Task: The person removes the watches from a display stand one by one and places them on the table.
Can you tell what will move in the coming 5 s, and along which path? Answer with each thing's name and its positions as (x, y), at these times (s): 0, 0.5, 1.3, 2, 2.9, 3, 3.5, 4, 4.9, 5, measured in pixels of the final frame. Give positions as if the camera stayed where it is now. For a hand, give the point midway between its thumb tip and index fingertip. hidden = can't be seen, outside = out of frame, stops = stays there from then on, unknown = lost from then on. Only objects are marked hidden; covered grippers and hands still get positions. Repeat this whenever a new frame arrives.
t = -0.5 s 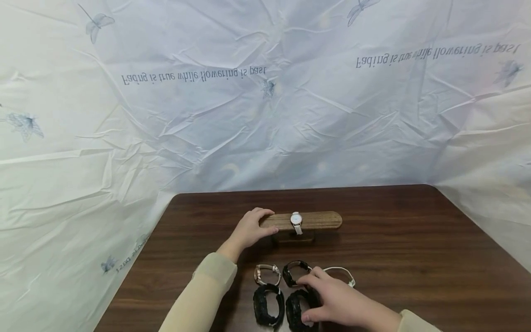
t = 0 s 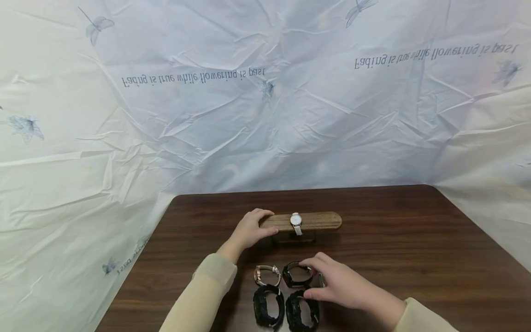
white round-faced watch with pale strap: (296, 221) (296, 221) (296, 221) (296, 221) (295, 221) (296, 221) (296, 221) (301, 221) (315, 221) (316, 221)
right hand: (304, 282) (309, 259) (309, 233) (300, 223) (296, 223) (296, 222) (295, 223) (299, 224) (314, 223) (315, 223)

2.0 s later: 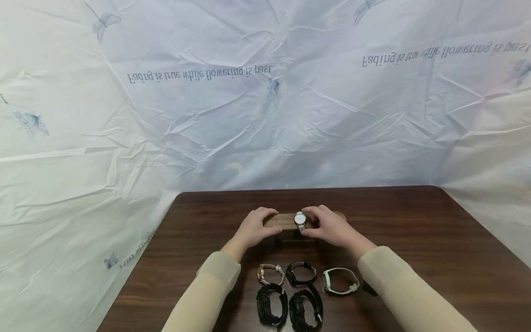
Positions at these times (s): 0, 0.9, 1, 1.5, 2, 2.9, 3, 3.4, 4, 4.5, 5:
white round-faced watch with pale strap: (300, 220) (300, 220) (301, 220) (300, 220) (305, 220) (320, 220) (321, 220) (326, 219) (331, 220) stops
right hand: (304, 223) (300, 222) (301, 222) (300, 222) (304, 223) (318, 223) (320, 222) (324, 222) (329, 222) stops

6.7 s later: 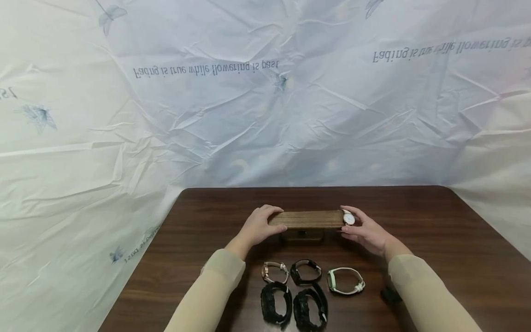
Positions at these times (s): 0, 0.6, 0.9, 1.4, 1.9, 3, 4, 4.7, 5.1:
white round-faced watch with pale strap: (349, 219) (356, 220) (359, 224) (361, 229) (365, 239) (355, 259) (354, 283) (349, 274) (350, 275)
right hand: (347, 219) (355, 221) (358, 226) (361, 231) (365, 240) (357, 262) (356, 288) (352, 281) (352, 281)

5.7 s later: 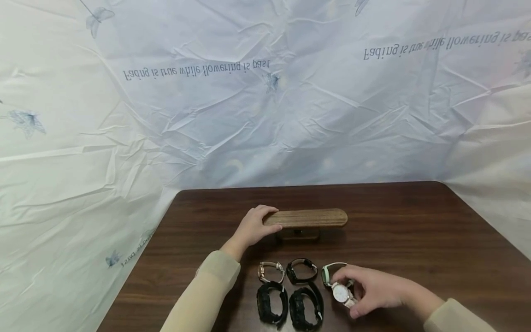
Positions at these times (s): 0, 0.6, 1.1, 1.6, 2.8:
white round-faced watch with pale strap: (343, 294) (339, 303) (340, 316) (341, 315) (347, 314)
right hand: (346, 301) (346, 307) (342, 312) (339, 321) (346, 320)

